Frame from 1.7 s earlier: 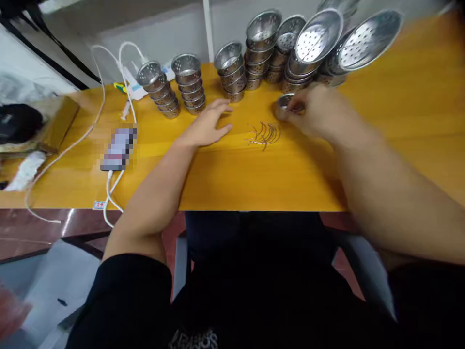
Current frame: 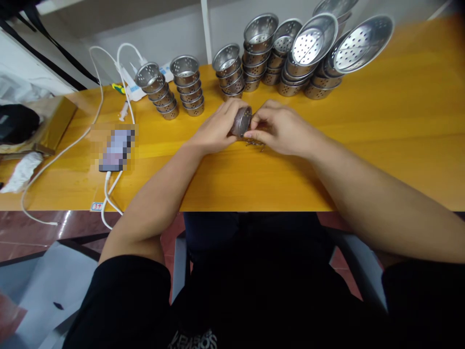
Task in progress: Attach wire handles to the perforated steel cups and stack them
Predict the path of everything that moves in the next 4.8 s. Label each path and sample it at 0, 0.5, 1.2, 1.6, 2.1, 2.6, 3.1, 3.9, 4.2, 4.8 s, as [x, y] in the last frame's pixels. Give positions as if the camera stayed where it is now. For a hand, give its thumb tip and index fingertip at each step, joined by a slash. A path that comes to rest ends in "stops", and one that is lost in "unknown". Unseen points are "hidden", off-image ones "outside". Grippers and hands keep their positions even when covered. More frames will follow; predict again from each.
perforated steel cup: [242, 121] [224, 114] [221, 113] [222, 114] [224, 116] [225, 118] [225, 120] [238, 129] stops
perforated steel cup: [227, 60] [227, 60] [227, 60] [227, 60] [226, 62] [229, 55] [231, 83] [235, 105] stops
bunch of curved wire handles: [255, 143] [257, 140] [267, 141] [272, 146] stops
left hand: [245, 138]/[249, 111] [232, 125]/[222, 98] [225, 125]/[217, 100] [229, 128]/[220, 99] [232, 128]/[222, 98] [233, 130]/[227, 101] [235, 121]/[226, 84] [240, 127]/[238, 85] [239, 128]/[239, 89] [241, 127]/[239, 89]
right hand: [239, 135]/[248, 134] [251, 143]/[257, 139] [271, 133]/[270, 138] [253, 117]/[254, 118] [224, 84]/[228, 56] [229, 74]/[230, 68] [235, 101]/[228, 99] [235, 127]/[229, 117] [231, 120]/[226, 103] [235, 116]/[223, 100]

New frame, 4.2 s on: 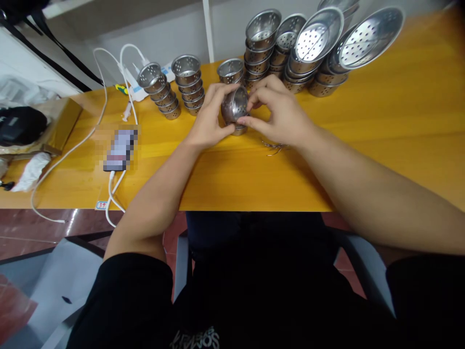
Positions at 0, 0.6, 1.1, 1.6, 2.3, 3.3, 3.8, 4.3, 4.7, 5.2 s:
perforated steel cup: [235, 105] [236, 105] [231, 103] [238, 112] [236, 115] stops
perforated steel cup: [231, 72] [231, 72] [231, 72] [231, 72] [231, 72] [227, 73] [233, 107] stops
left hand: [241, 127]/[240, 87] [243, 126]/[240, 88] [239, 119]/[230, 91] [244, 129]/[236, 103] [242, 134]/[235, 107] [232, 112]/[209, 68] [245, 124]/[241, 84] [246, 125]/[243, 80] [244, 126]/[243, 80] [241, 126]/[246, 81]
right hand: [233, 120]/[227, 102] [236, 116]/[225, 99] [271, 136]/[280, 132] [243, 121]/[241, 114] [242, 114]/[243, 99] [233, 86]/[228, 89] [220, 127]/[223, 115] [226, 128]/[227, 116] [228, 127]/[230, 109] [235, 113]/[225, 102]

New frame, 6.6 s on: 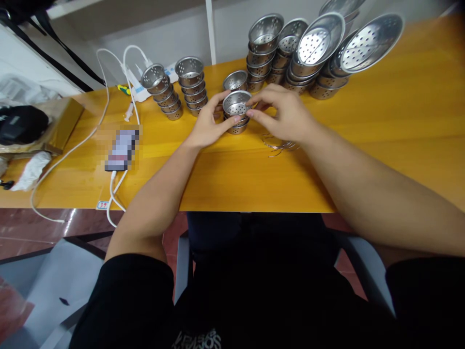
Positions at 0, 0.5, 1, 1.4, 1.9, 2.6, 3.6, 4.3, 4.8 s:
perforated steel cup: [237, 129] [235, 126] [234, 122] [232, 122] [236, 105] stops
perforated steel cup: [238, 122] [236, 120] [233, 115] [232, 115] [236, 97] stops
perforated steel cup: [237, 105] [234, 103] [233, 100] [230, 101] [235, 82] stops
perforated steel cup: [235, 80] [235, 80] [235, 79] [243, 85] [267, 85] [238, 111] [241, 118] [233, 115] [228, 112]
left hand: [237, 121]/[232, 93] [236, 117]/[229, 89] [236, 124]/[223, 89] [233, 120]/[222, 106] [230, 117]/[225, 108] [241, 131]/[241, 97] [239, 135]/[246, 106] [234, 135]/[234, 103] [237, 134]/[230, 99]
right hand: [245, 113]/[237, 108] [240, 109]/[234, 94] [245, 101]/[237, 75] [247, 105]/[248, 100] [266, 105]/[269, 101] [234, 135]/[234, 123] [236, 126]/[240, 127] [278, 131]/[286, 127] [247, 117]/[244, 88]

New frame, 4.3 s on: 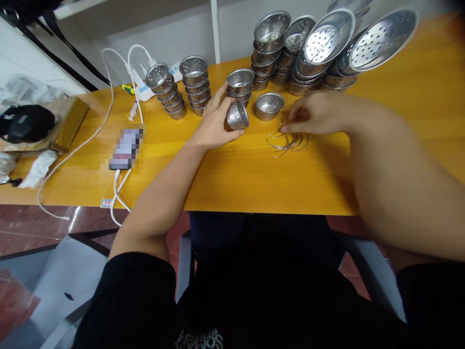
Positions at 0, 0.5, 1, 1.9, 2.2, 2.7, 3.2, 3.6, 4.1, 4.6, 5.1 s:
perforated steel cup: [243, 102] [245, 103] [248, 104] [237, 130] [237, 130] [236, 127] [238, 114] [237, 106] hidden hidden hidden
perforated steel cup: [241, 95] [241, 95] [247, 96] [238, 123] [238, 123] [237, 120] [238, 105] [236, 98] hidden hidden hidden
perforated steel cup: [240, 81] [240, 81] [246, 81] [242, 113] [242, 113] [239, 111] [238, 96] [237, 89] stops
perforated steel cup: [237, 114] [233, 111] [231, 107] [236, 100] [237, 97] [238, 94] [237, 82] [237, 73] stops
perforated steel cup: [268, 107] [268, 107] [268, 107] [268, 107] [268, 107] [268, 107] [271, 107] [271, 107] [254, 106] [242, 116] [244, 117]
left hand: [238, 134]/[239, 102] [241, 133]/[234, 98] [239, 121]/[231, 92] unknown
right hand: [283, 131]/[292, 127] [251, 116]/[249, 87] [246, 116]/[251, 72] [240, 123]/[239, 75] [239, 124]/[234, 87] [238, 129]/[232, 84] [266, 113]/[263, 101] [267, 120]/[267, 113] [246, 128]/[254, 119] [247, 131]/[253, 124] [245, 126]/[247, 123]

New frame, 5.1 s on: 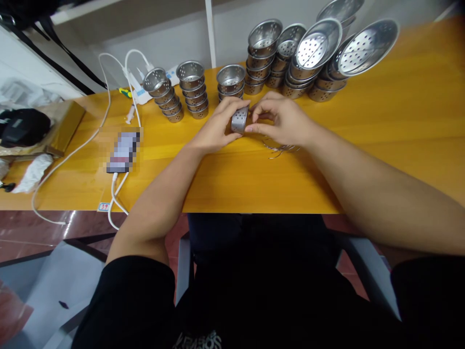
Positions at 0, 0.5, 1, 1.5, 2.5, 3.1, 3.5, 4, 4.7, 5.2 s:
perforated steel cup: hidden hidden hidden hidden [235, 137] [234, 138] [235, 124] [235, 124] [223, 106] [221, 102]
perforated steel cup: hidden hidden hidden hidden [235, 131] [235, 131] [235, 116] [235, 116] [222, 98] [221, 95]
perforated steel cup: [231, 93] [231, 93] [231, 93] [233, 101] [238, 123] [237, 123] [236, 102] [236, 102] [222, 89] [220, 87]
perforated steel cup: [231, 79] [231, 79] [231, 79] [241, 81] [239, 113] [238, 115] [236, 93] [236, 93] [221, 79] [218, 76]
perforated steel cup: [240, 120] [230, 113] [238, 113] [233, 103] [241, 92] [241, 96] [237, 76] [237, 76] [219, 65] [216, 60]
left hand: [247, 139]/[249, 108] [240, 131]/[235, 95] [243, 126]/[236, 101] [227, 103]/[230, 94] [233, 108]/[235, 85] [236, 109]/[236, 91] [224, 95]/[214, 92] [243, 131]/[246, 119] [236, 130]/[236, 119] [234, 133]/[232, 118]
right hand: [241, 129]/[243, 126] [253, 130]/[266, 125] [243, 123]/[247, 96] [243, 119]/[242, 82] [243, 130]/[239, 79] [242, 122]/[236, 86] [242, 123]/[250, 67] [242, 132]/[241, 113] [260, 98]/[270, 82] [318, 84]/outside

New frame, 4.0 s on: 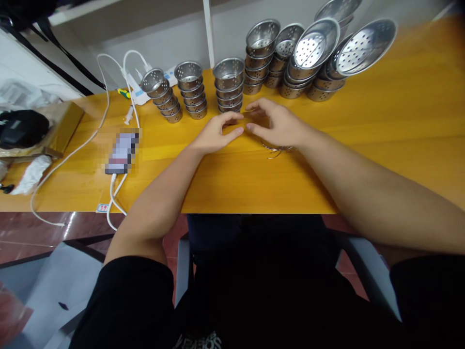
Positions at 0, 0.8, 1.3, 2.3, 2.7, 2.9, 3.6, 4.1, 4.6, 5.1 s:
perforated steel cup: [230, 111] [222, 106] [220, 103] [220, 103] [220, 103] [220, 103] [220, 103] [220, 103] [220, 103] hidden
perforated steel cup: [230, 104] [221, 98] [219, 95] stops
perforated steel cup: [230, 96] [220, 90] stops
perforated steel cup: [229, 87] [219, 80] [217, 76] stops
perforated steel cup: [229, 72] [216, 65] [214, 61] stops
perforated steel cup: [365, 48] [365, 48] [366, 48] [272, 106] [245, 123] [238, 124] [236, 121] [237, 119] [240, 121] [236, 117]
left hand: [242, 131]/[245, 119] [235, 130]/[235, 119] [233, 133]/[231, 119] [239, 122]/[235, 112] [249, 143]/[247, 91] [243, 146]/[244, 95] [241, 147]/[244, 104] [244, 143]/[241, 103] [248, 142]/[245, 107] [243, 136]/[247, 100]
right hand: [240, 132]/[240, 113] [258, 98]/[269, 82] [316, 84]/outside unknown

